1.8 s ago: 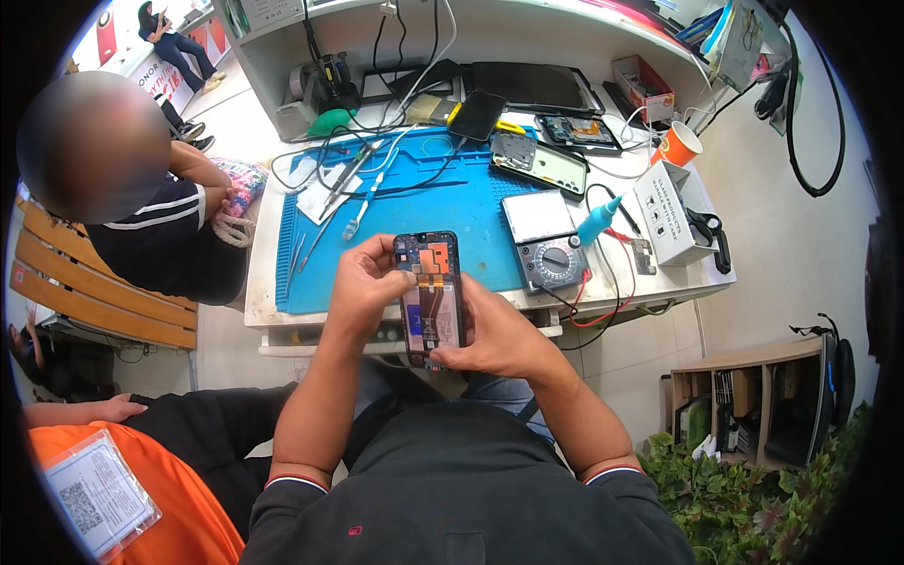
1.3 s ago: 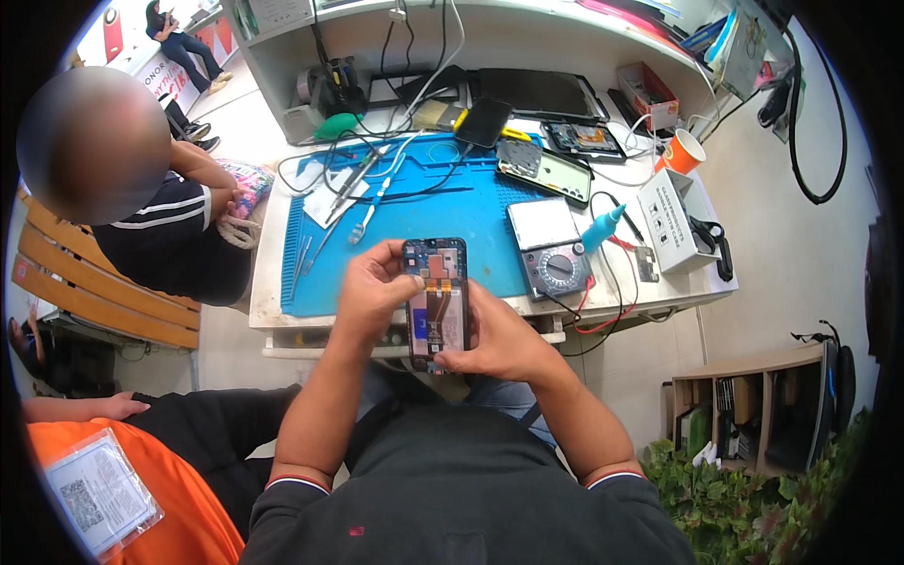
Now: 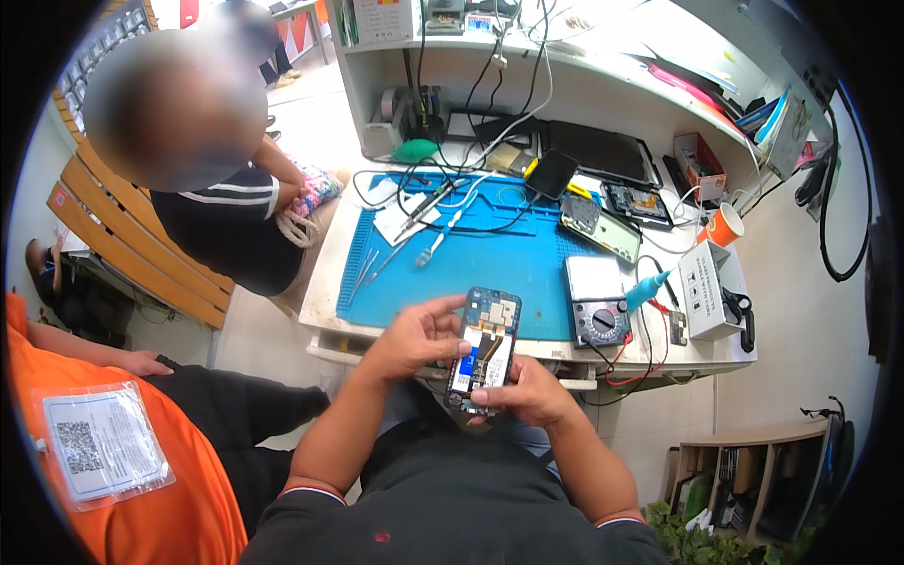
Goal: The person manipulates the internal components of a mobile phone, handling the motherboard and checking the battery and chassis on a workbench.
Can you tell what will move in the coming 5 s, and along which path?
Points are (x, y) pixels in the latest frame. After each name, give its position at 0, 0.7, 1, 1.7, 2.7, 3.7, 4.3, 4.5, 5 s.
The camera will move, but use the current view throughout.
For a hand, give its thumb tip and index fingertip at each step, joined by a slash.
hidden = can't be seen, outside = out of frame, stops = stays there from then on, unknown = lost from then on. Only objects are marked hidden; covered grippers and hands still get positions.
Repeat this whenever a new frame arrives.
smartphone with back cover removed: (483, 350) (498, 353) (537, 351) (549, 325) (540, 260) (509, 264) (473, 266) (470, 256) (458, 238)
black charging cable: (356, 188) (356, 188) (356, 188) (404, 184) (432, 265) (421, 340) stops
left hand: (468, 351)/(474, 302) (458, 313)/(462, 277) (382, 171)/(384, 154) (392, 159)/(388, 155) (477, 292)/(471, 287) (469, 300)/(453, 253) (454, 286)/(448, 252) (452, 277)/(446, 244) (461, 277)/(456, 236)
right hand: (476, 395)/(464, 369) (480, 409)/(475, 386) (509, 403)/(508, 383) (519, 378)/(520, 357) (510, 276)/(509, 268) (479, 303)/(476, 282) (489, 237)/(480, 241) (480, 227)/(473, 231) (467, 211)/(458, 212)

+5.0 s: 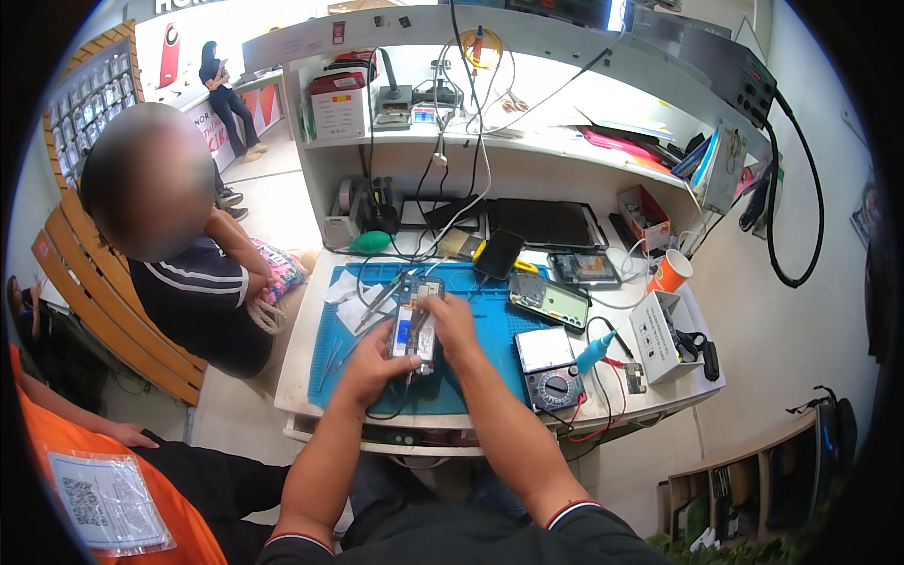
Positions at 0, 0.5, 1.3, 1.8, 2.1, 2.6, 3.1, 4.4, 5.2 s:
smartphone with back cover removed: (415, 325) (423, 325) (427, 315) (427, 317) (426, 317) (425, 308) (422, 308) (433, 288) (434, 289)
black charging cable: (387, 417) (387, 417) (387, 417) (387, 417) (387, 417) (387, 417) (387, 417) (335, 362) (386, 375)
left hand: (419, 361)/(413, 323) (405, 354)/(400, 325) (415, 357)/(405, 320) (419, 361)/(406, 321) (416, 360)/(404, 317) (409, 352)/(403, 326) (410, 352)/(397, 326) (404, 337)/(415, 326) (394, 311)/(395, 297)
right hand: (421, 299)/(414, 300) (432, 291)/(424, 293) (438, 288)/(431, 293) (437, 290)/(430, 294) (438, 289)/(430, 291) (440, 287)/(433, 286) (441, 287)/(447, 290) (424, 310)/(448, 279) (420, 316)/(440, 273)

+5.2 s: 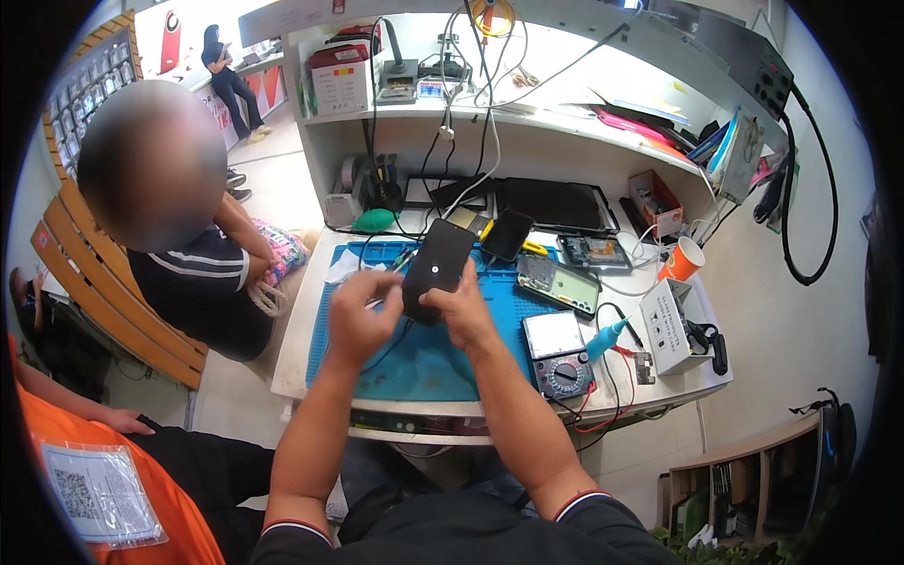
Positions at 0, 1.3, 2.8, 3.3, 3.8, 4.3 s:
left hand: (395, 293)/(396, 278) (402, 304)/(411, 265) (427, 316)/(439, 286) (427, 316)/(445, 285) (420, 304)/(443, 282) (419, 300)/(442, 281)
right hand: (422, 298)/(443, 253) (420, 303)/(439, 252) (484, 255)/(445, 246) (491, 253)/(448, 243) stops

